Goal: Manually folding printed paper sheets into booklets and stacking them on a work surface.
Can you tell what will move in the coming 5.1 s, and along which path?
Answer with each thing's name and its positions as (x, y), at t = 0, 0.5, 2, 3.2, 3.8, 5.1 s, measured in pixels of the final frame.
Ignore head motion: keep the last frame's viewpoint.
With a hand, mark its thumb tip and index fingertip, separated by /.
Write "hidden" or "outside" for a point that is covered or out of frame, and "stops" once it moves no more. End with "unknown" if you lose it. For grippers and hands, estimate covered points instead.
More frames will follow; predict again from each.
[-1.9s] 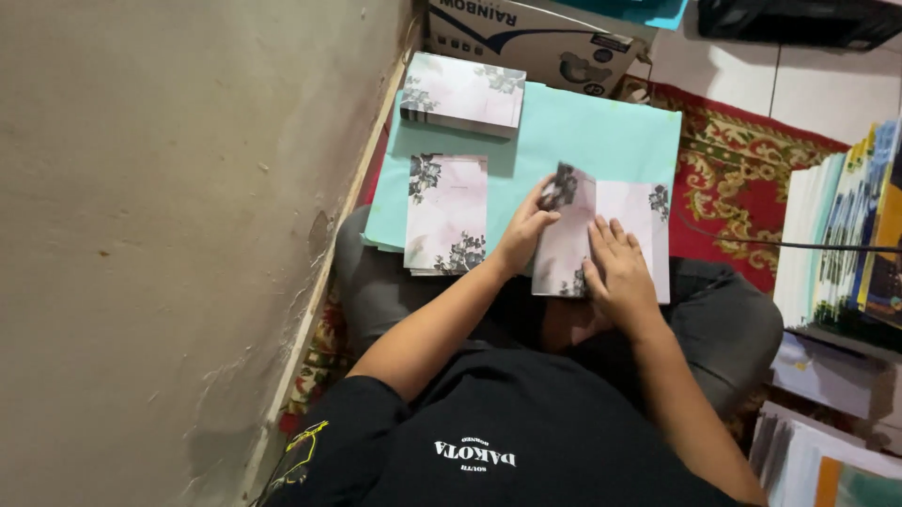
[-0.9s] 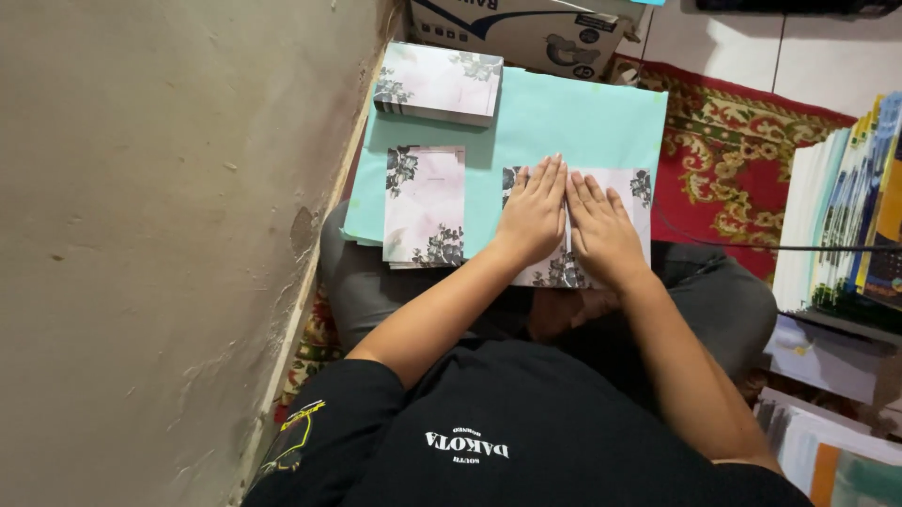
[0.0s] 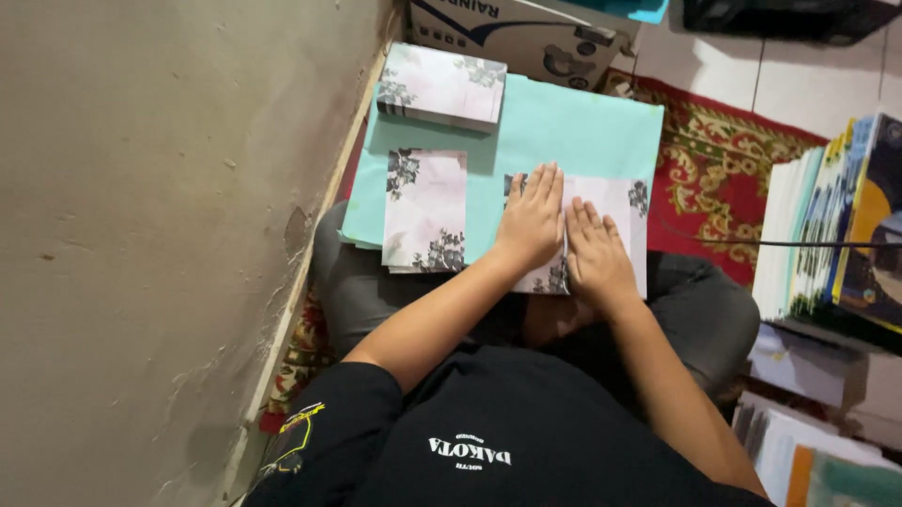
pink floral printed sheets: (537, 234) (536, 234) (534, 234) (536, 237) (536, 234) (424, 207)
left hand: (560, 212)/(561, 174) (561, 216)/(569, 178) (558, 208)/(559, 172) (569, 225)/(569, 190) (566, 313)/(583, 251) (572, 250)/(580, 213)
right hand: (571, 253)/(567, 210) (573, 225)/(569, 183) (568, 221)/(569, 181) (570, 279)/(573, 236) (605, 207)/(601, 174) (590, 249)/(602, 223)

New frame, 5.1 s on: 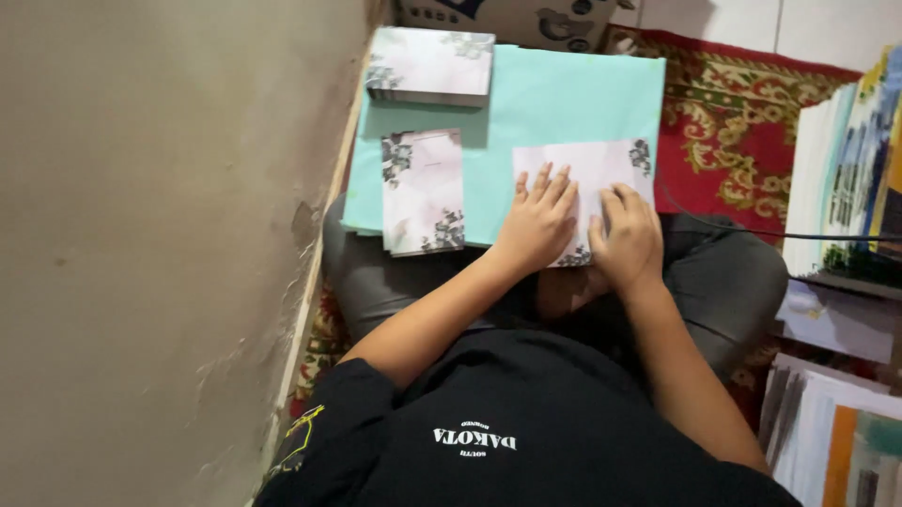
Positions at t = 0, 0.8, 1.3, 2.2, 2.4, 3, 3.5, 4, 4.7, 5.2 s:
pink floral printed sheets: (584, 201) (580, 203) (579, 200) (583, 202) (589, 199) (581, 203) (535, 209) stops
left hand: (574, 222)/(578, 183) (566, 199)/(570, 177) (567, 199)/(570, 177) (589, 204)/(575, 178) (580, 199)/(574, 176) (561, 206)/(578, 188) (516, 193)/(495, 137) (559, 191)/(563, 149) stops
right hand: (593, 219)/(603, 191) (572, 254)/(582, 213) (559, 243)/(571, 203) (625, 238)/(645, 202) (602, 247)/(600, 209) (580, 267)/(604, 214) (562, 238)/(559, 201) (576, 228)/(566, 182) (572, 199)/(563, 155) (573, 231)/(567, 187)

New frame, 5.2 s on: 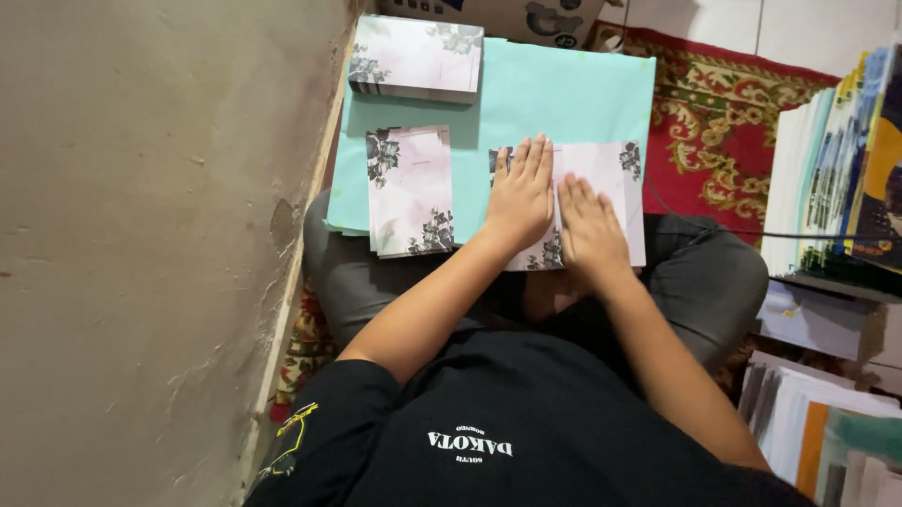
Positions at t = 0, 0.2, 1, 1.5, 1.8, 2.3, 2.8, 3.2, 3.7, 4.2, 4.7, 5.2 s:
pink floral printed sheets: (524, 208) (523, 208) (527, 207) (527, 207) (529, 205) (525, 207) (523, 205) (528, 206) (410, 188) stops
left hand: (549, 185)/(551, 146) (551, 183)/(553, 145) (551, 178)/(547, 141) (551, 180)/(560, 145) (552, 176)/(557, 142) (549, 176)/(544, 140) (556, 192)/(555, 155) (542, 291)/(574, 238) (432, 235)/(455, 214) (559, 218)/(576, 189) (588, 211)/(578, 176) (569, 197)/(563, 165)
right hand: (566, 229)/(560, 184) (560, 196)/(556, 152) (566, 230)/(561, 187) (565, 200)/(560, 156) (572, 266)/(569, 223) (562, 190)/(561, 153) (560, 201)/(561, 164) (593, 169)/(583, 123) (582, 166)/(570, 139) (614, 236)/(630, 206) (594, 245)/(607, 214) (540, 258)/(558, 213)

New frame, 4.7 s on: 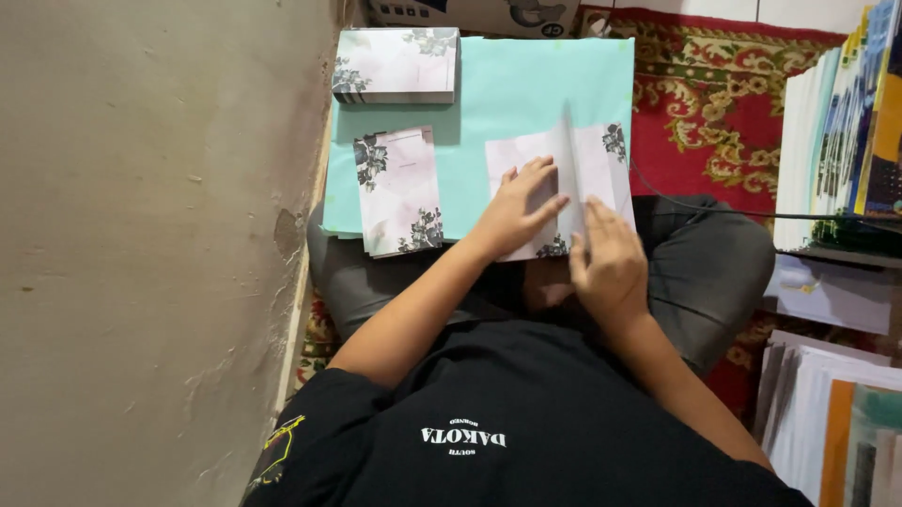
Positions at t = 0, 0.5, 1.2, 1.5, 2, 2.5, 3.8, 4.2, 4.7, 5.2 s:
pink floral printed sheets: (560, 192) (537, 190) (515, 195) stops
left hand: (567, 201)/(559, 167) (543, 189)/(542, 158) (503, 173)/(484, 128) (530, 170)/(532, 138) (533, 173)/(527, 136) (533, 175)/(529, 139) (532, 172)/(528, 137) (534, 170)/(531, 136) (530, 169)/(531, 137) (546, 212)/(537, 171)
right hand: (575, 235)/(585, 202) (516, 251)/(529, 206) (540, 228)/(547, 186) (545, 224)/(548, 184) (540, 202)/(534, 163) (548, 179)/(535, 137) (545, 182)/(533, 141) (559, 245)/(549, 205) (550, 218)/(541, 176) (539, 167)/(530, 128)

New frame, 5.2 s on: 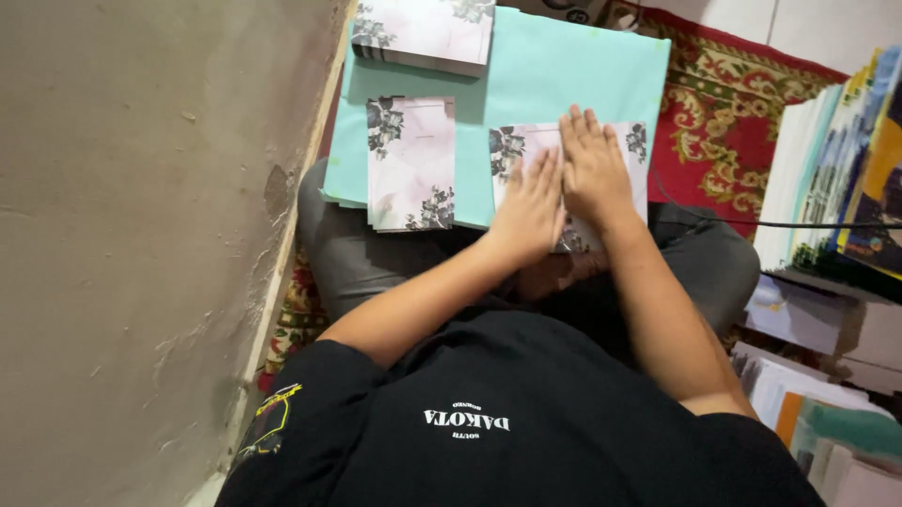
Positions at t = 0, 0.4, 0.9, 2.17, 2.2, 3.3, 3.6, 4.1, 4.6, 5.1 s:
pink floral printed sheets: (528, 189) (536, 185) (415, 163) stops
pink floral printed sheets: hidden hidden (577, 190) (554, 183) (552, 183) (531, 188) stops
left hand: (567, 208)/(564, 164) (546, 244)/(571, 223) (426, 220)/(447, 186) (540, 167)/(562, 154) (533, 163)/(558, 151) (559, 172)/(566, 127) (558, 170)/(564, 127) (561, 161)/(560, 121) (573, 156)/(580, 116) (563, 167)/(563, 129)
right hand: (566, 160)/(562, 118) (595, 142)/(599, 103) (587, 153)/(577, 147) (565, 246)/(569, 199) (564, 248)/(568, 199) (566, 230)/(569, 186) (565, 200)/(563, 156) (569, 225)/(575, 183) (572, 230)/(577, 185) (569, 236)/(574, 194)

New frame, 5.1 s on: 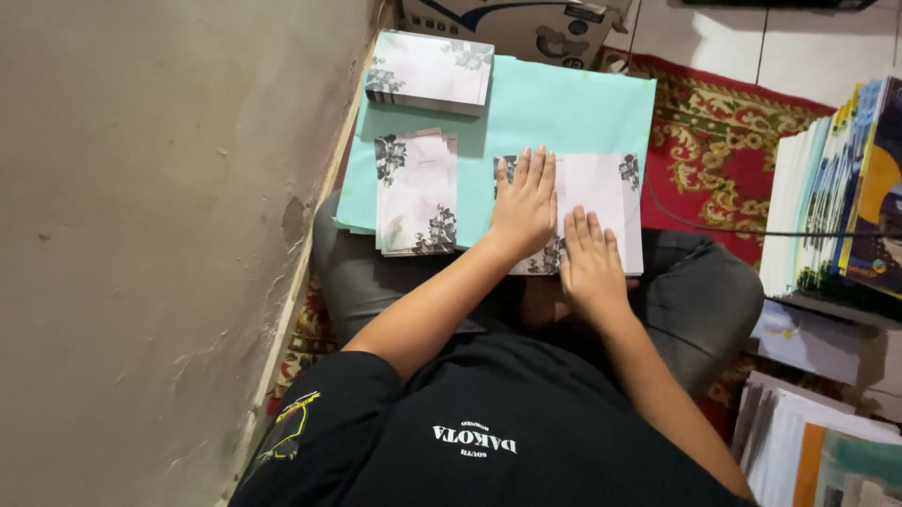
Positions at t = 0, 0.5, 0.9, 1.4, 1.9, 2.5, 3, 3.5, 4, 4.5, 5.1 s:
left hand: (554, 192)/(553, 158) (551, 193)/(549, 158) (548, 193)/(547, 156) (553, 186)/(564, 153) (552, 185)/(551, 151) (552, 190)/(559, 154) (547, 183)/(549, 150) (555, 184)/(564, 152) (566, 174)/(565, 139) (553, 204)/(553, 167) (561, 193)/(560, 157)
right hand: (564, 258)/(567, 218) (564, 260)/(559, 219) (559, 194)/(551, 152) (564, 258)/(564, 216) (563, 252)/(559, 208) (558, 213)/(560, 174) (558, 201)/(560, 166) (563, 263)/(564, 223) (565, 259)/(565, 217) (565, 246)/(566, 207) (564, 244)/(566, 204)

